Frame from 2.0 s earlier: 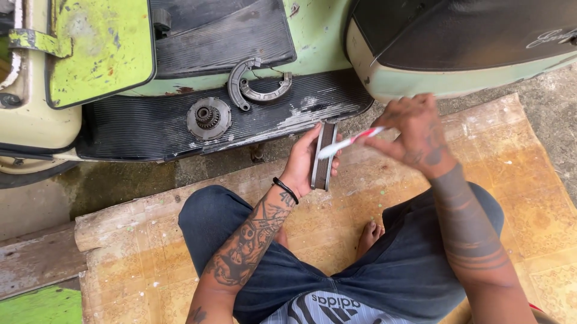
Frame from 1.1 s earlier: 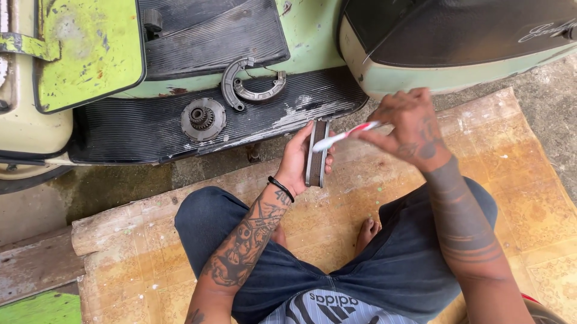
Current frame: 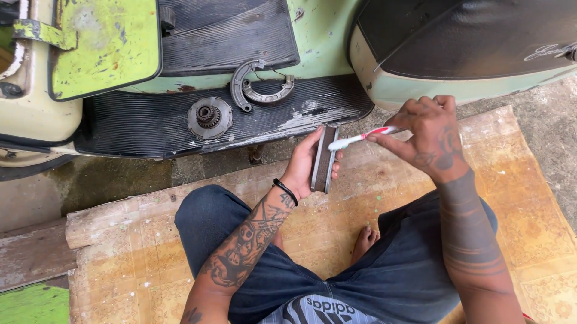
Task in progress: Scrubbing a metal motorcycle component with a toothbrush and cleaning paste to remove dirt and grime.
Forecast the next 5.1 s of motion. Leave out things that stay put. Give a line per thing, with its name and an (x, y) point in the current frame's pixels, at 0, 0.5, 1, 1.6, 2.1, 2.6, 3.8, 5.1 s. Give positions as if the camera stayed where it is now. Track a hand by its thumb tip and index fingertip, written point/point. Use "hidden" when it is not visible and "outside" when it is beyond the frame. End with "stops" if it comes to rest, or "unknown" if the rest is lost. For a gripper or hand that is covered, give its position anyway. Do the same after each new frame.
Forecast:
red and white toothbrush: (373, 134) (351, 159) (372, 135) (356, 150) (367, 139) (352, 155) (372, 137) (380, 132)
right hand: (368, 138)/(390, 131) (346, 164)/(365, 153) (368, 137)/(389, 133) (353, 150)/(372, 142) (362, 137)/(385, 132) (346, 155)/(366, 147) (367, 135)/(389, 129) (374, 134)/(396, 128)

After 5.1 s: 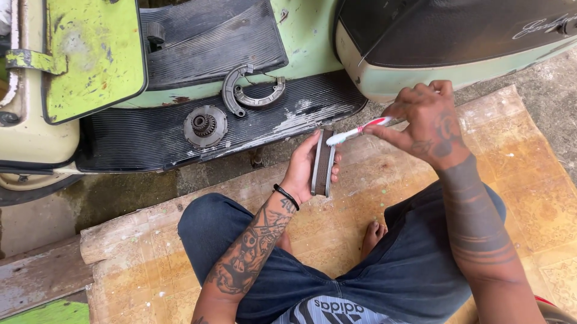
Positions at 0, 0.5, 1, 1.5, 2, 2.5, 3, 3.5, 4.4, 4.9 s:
oval metal air filter: (323, 163) (323, 167) (313, 214) (330, 232) (317, 172) (326, 153) (334, 154) (343, 166) (338, 168) (336, 168)
red and white toothbrush: (370, 125) (353, 151) (363, 170) (377, 195) (381, 129) (373, 154) (402, 131) (385, 170) (390, 161) (399, 147)
left hand: (316, 129)/(338, 144) (316, 133)/(339, 148) (311, 182)/(328, 191) (336, 204)/(358, 216) (318, 137)/(338, 147) (320, 121)/(348, 125) (322, 113)/(366, 125) (336, 125)/(370, 139) (334, 126)/(367, 142) (334, 127)/(365, 143)
right hand: (364, 128)/(386, 120) (347, 157)/(366, 145) (361, 184)/(372, 164) (387, 213)/(397, 184) (377, 143)/(397, 115) (377, 169)/(376, 151) (402, 141)/(407, 136) (385, 186)/(391, 172) (392, 169)/(395, 161) (402, 154)/(408, 150)

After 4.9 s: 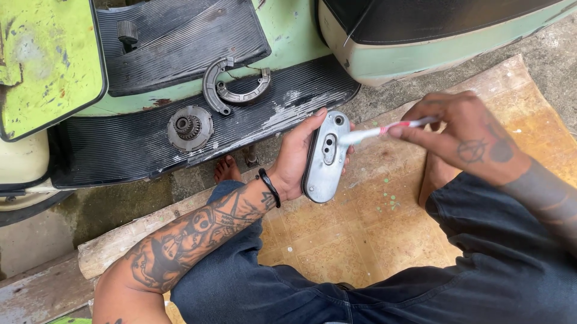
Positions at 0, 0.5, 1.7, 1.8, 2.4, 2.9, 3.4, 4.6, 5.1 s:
red and white toothbrush: (392, 128) (376, 159) (392, 133) (380, 154) (383, 150) (390, 138) (379, 156) (382, 152) (395, 146)
right hand: (396, 136)/(403, 130) (381, 172)/(386, 160) (397, 142)/(401, 135) (386, 162)/(387, 153) (388, 160)/(389, 151) (397, 145)/(401, 139) (384, 165)/(393, 158) (386, 161)/(392, 152) (405, 153)/(403, 147)

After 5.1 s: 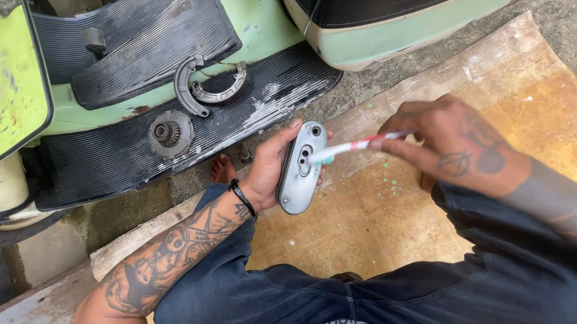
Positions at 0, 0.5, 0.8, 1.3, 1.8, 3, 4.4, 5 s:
oval metal air filter: (302, 167) (329, 166) (337, 158) (327, 158) (326, 153) (272, 149) (273, 154) (274, 154)
red and white toothbrush: (368, 142) (409, 133) (415, 121) (387, 151) (364, 131) (307, 133) (311, 138) (311, 139)
left hand: (293, 122)/(330, 134) (326, 121)/(357, 136) (329, 110)/(360, 128) (312, 109)/(352, 128) (313, 113)/(344, 114) (269, 122)/(292, 104) (272, 128)/(294, 109) (273, 129)/(296, 111)
right hand: (379, 149)/(377, 142) (433, 141)/(425, 143) (443, 129)/(435, 123) (416, 154)/(408, 151) (396, 153)/(380, 136) outside (439, 115)/(440, 120) (442, 116)/(444, 121)

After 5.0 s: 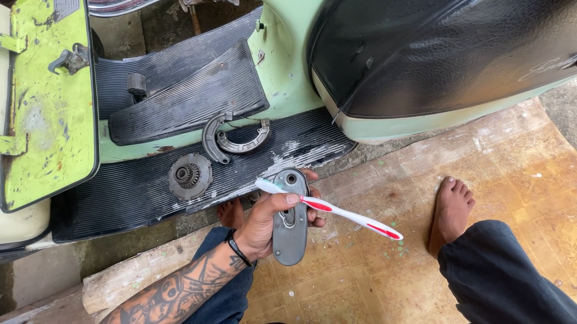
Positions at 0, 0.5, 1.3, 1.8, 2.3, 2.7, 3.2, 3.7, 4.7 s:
left hand: (293, 197)/(314, 175) (291, 197)/(312, 175) (294, 199)/(314, 174) (294, 201)/(314, 175) (293, 203)/(315, 177) (290, 201)/(313, 177) (292, 200)/(313, 176) (292, 200)/(313, 175) (299, 209)/(317, 185)
right hand: (448, 180)/(449, 184) (445, 181)/(446, 185) (442, 202)/(446, 184) (442, 203)/(446, 184) (444, 199)/(448, 183) (446, 197)/(450, 183) (446, 195)/(450, 184) (445, 194)/(450, 184) (375, 235)/(366, 180)

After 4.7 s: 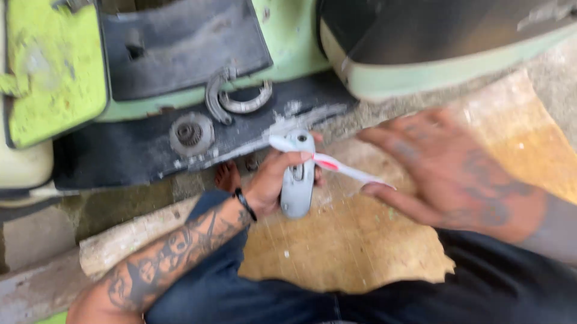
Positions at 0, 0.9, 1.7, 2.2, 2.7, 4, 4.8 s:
oval metal air filter: (298, 174) (292, 205) (320, 152) (327, 155) (332, 151) (327, 167) (326, 173)
red and white toothbrush: (334, 167) (331, 208) (368, 139) (354, 157) (384, 127) (394, 121) (379, 145)
left hand: (304, 159)/(320, 140) (259, 175)/(303, 179) (296, 123)/(326, 116) (308, 131)/(331, 124) (313, 126)/(337, 120) (308, 137)/(333, 136) (308, 140)/(333, 140)
right hand: (377, 183)/(371, 129) (344, 216)/(339, 198) (359, 140)/(368, 137) (350, 156)/(365, 144) (371, 132)/(392, 128) (380, 129)/(397, 120) (370, 146)/(386, 133)

